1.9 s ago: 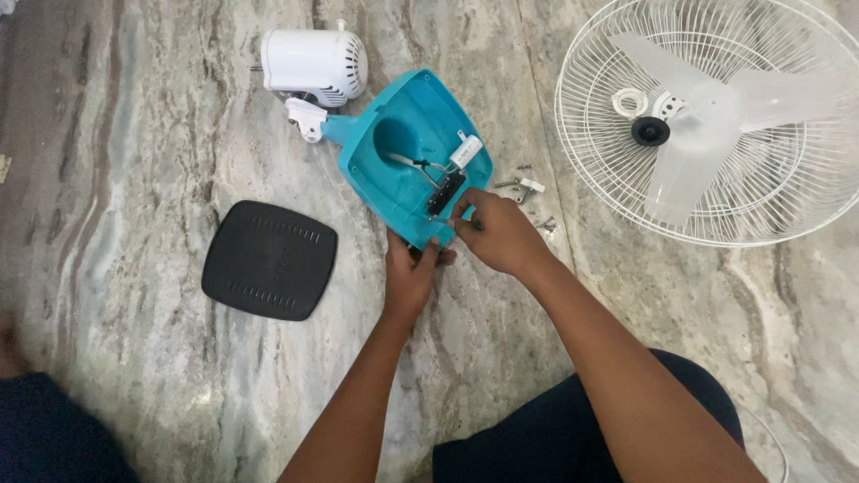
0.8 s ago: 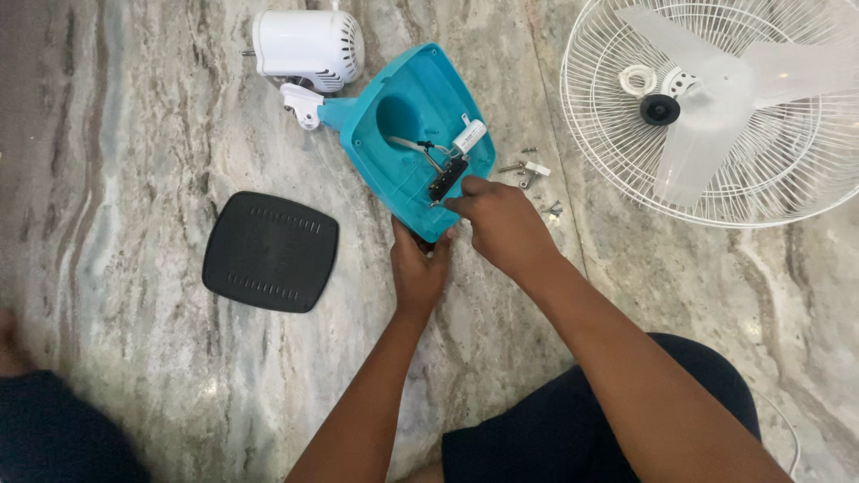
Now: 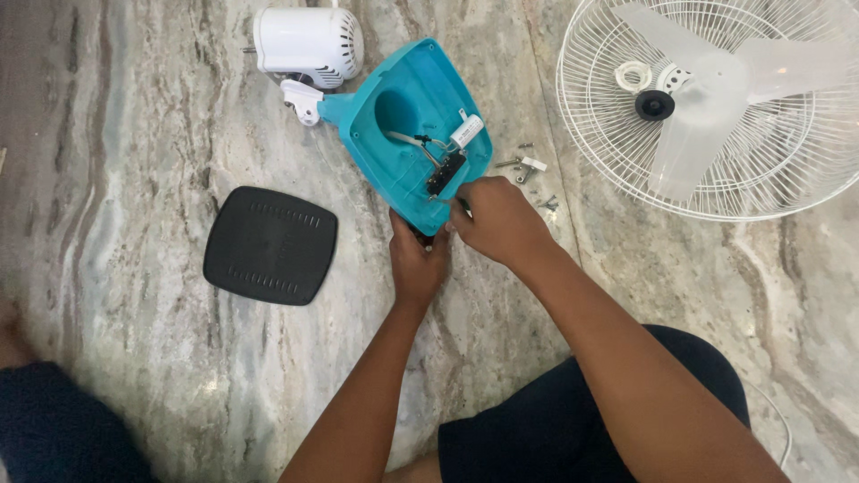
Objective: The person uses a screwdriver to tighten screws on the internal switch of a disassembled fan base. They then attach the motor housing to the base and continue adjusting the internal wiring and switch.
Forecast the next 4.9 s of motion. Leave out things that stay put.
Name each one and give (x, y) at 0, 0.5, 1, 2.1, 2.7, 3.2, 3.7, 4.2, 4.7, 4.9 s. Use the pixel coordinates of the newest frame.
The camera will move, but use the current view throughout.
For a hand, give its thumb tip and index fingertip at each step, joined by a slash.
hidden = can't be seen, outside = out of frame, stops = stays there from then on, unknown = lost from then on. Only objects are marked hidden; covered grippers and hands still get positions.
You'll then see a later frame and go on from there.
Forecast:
right hand: (455, 209)/(464, 211) (466, 211)/(446, 198) (456, 209)/(451, 202) (462, 210)/(453, 203) (452, 207)/(458, 205) (456, 214)/(457, 203) (456, 206)/(455, 201) (451, 204)/(465, 210) (452, 207)/(456, 200) (448, 209)/(460, 202)

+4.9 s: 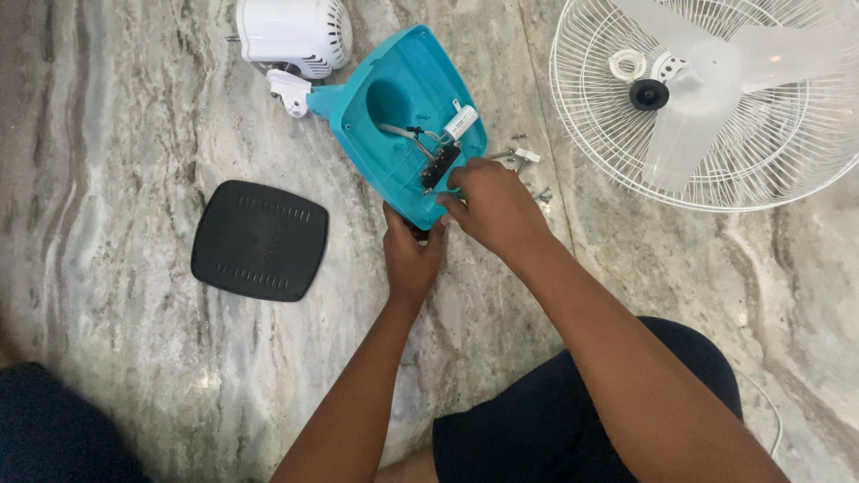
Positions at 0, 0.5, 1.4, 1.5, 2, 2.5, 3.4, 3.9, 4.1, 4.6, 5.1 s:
right hand: (443, 201)/(455, 193) (457, 194)/(457, 194) (452, 199)/(464, 200) (449, 199)/(459, 198) (447, 202)/(458, 196) (451, 200)/(453, 200) (452, 213)/(449, 207) (429, 208)/(449, 202) (429, 198)/(445, 198) (438, 208)/(446, 189) (460, 208)/(452, 195)

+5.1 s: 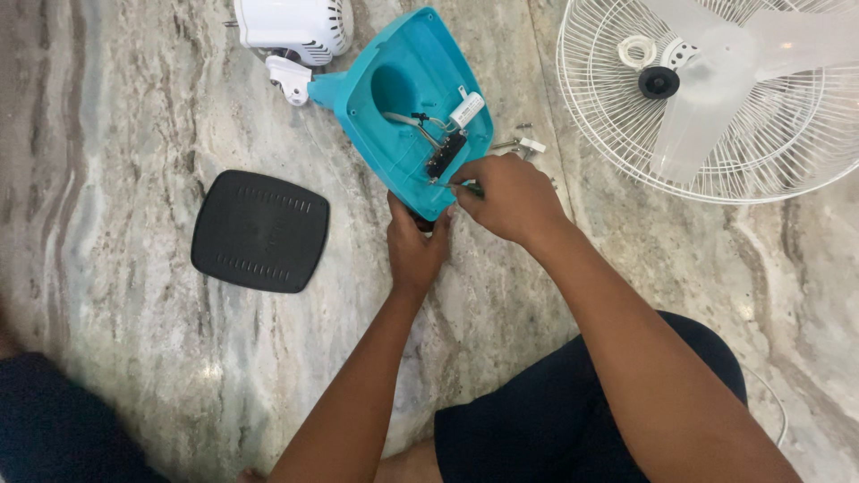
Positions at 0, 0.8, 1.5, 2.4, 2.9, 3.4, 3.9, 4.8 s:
teal fan base: (412, 111) (413, 113) (413, 112) (412, 116) (413, 116) (409, 115) (384, 131) (369, 159)
green-handled screwdriver: (467, 186) (462, 184) (478, 177) (482, 165) (479, 166) (528, 138) (574, 120) (548, 116)
left hand: (450, 208)/(406, 180) (453, 208)/(406, 178) (451, 210)/(406, 180) (443, 213)/(394, 181) (443, 213)/(394, 180) (441, 212)/(391, 179) (387, 220)/(366, 202) (354, 223)/(298, 188)
right hand: (463, 198)/(454, 185) (464, 195)/(450, 182) (465, 184)/(471, 174) (472, 174)/(470, 152) (468, 181)/(472, 168) (519, 168)/(525, 162) (554, 152)/(560, 143) (528, 134)/(533, 134)

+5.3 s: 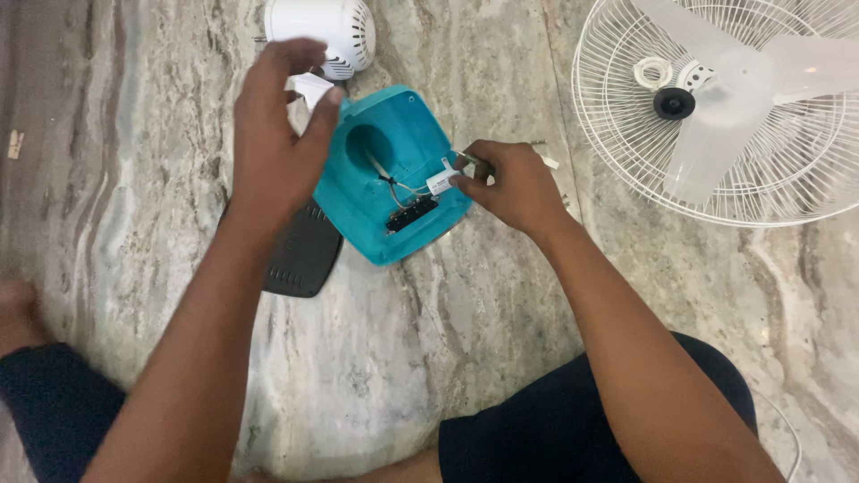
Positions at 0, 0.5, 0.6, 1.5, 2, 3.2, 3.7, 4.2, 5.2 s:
teal fan base: (389, 173) (398, 168) (398, 168) (404, 167) (405, 167) (412, 166) stops
green-handled screwdriver: (476, 162) (466, 182) (465, 182) (423, 209) (422, 198) (435, 188) (442, 189) (477, 200) (482, 188)
black switch block: (412, 212) (412, 212) (412, 212) (409, 214) (412, 214) (421, 209) (421, 207) (426, 208) (439, 198)
white capacitor: (442, 181) (452, 184) (452, 184) (465, 185) hidden hidden hidden (476, 181) (472, 176)
left hand: (335, 96)/(320, 59) (431, 82)/(404, 96) (432, 83)/(402, 100) (429, 88)/(402, 108) (430, 84)/(398, 111) (435, 84)/(402, 107) (439, 84)/(405, 109) (448, 79)/(409, 106) (440, 78)/(401, 110)
right hand: (457, 185)/(462, 167) (463, 195)/(450, 172) (464, 197)/(452, 171) (425, 229)/(417, 197) (436, 205)/(428, 189) (451, 206)/(440, 185) (454, 210)/(441, 189) (436, 188)/(447, 211) (463, 181)/(469, 193)

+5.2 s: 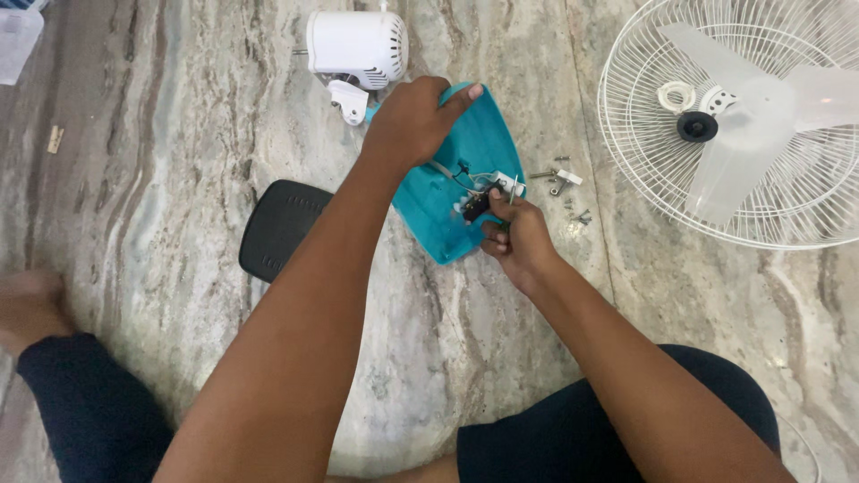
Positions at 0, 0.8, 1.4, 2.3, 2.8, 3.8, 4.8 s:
teal fan base: (452, 170) (457, 152) (457, 152) (457, 152) (457, 152) (449, 171) (452, 179)
green-handled screwdriver: (511, 199) (583, 155) (650, 140) (654, 163) (616, 169) (494, 214) (465, 211)
black switch block: (481, 203) (516, 166) (516, 166) (516, 166) (516, 166) (492, 203) (464, 193)
white capacitor: (509, 185) (524, 156) (524, 156) (524, 156) (524, 156) (519, 155) hidden
left hand: (479, 90)/(438, 119) (438, 53)/(438, 43) (312, 46)/(360, 16) (318, 123)/(349, 103) (386, 110)/(404, 99) (444, 232)/(433, 218) (406, 211)/(432, 237)
right hand: (493, 191)/(498, 203) (582, 98)/(551, 117) (717, 102)/(673, 71) (709, 129)/(664, 105) (655, 129)/(607, 120) (488, 228)/(488, 198) (466, 252)/(471, 210)

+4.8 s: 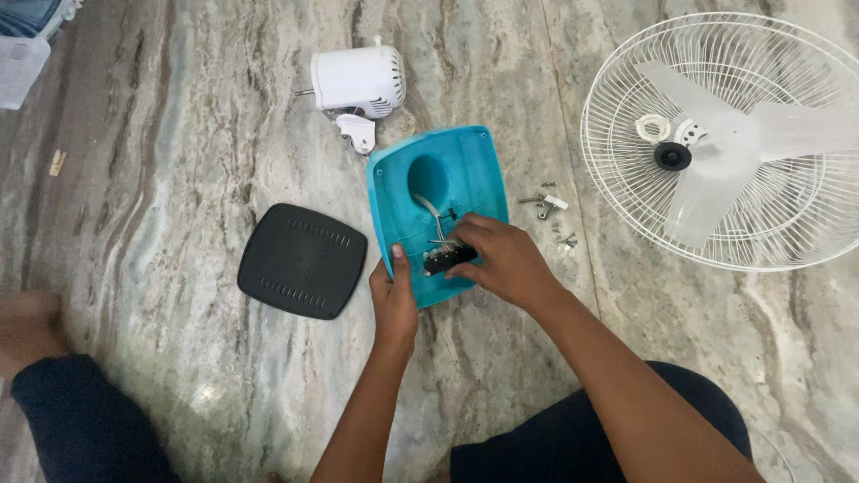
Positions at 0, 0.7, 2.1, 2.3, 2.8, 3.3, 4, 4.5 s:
teal fan base: (438, 212) (414, 218) (435, 224) (441, 227) (428, 235) (450, 200) (471, 225) (479, 250)
green-handled screwdriver: (450, 243) (507, 239) (466, 263) (451, 260) (523, 233) (508, 222) (513, 207) hidden
white motor housing: (357, 81) (357, 81) (357, 81) (357, 81) (357, 81) (351, 67) (350, 110) (306, 148)
black switch block: (450, 258) (451, 257) (457, 266) (450, 269) (489, 248) (473, 209) (508, 194) (532, 245)
white capacitor: hidden (484, 237) hidden hidden (518, 233) hidden hidden hidden
left hand: (396, 242)/(419, 263) (436, 272)/(416, 254) (443, 289)/(427, 267) (437, 287)/(426, 265) (409, 293)/(394, 271) (349, 98)/(329, 72) (369, 134)/(332, 98) (321, 160)/(292, 146)
right hand: (451, 280)/(455, 242) (487, 271)/(489, 235) (475, 281)/(473, 257) (465, 275)/(459, 249) (513, 263)/(492, 242) (483, 244)/(495, 244) (492, 217)/(494, 216) (498, 236)/(497, 221)

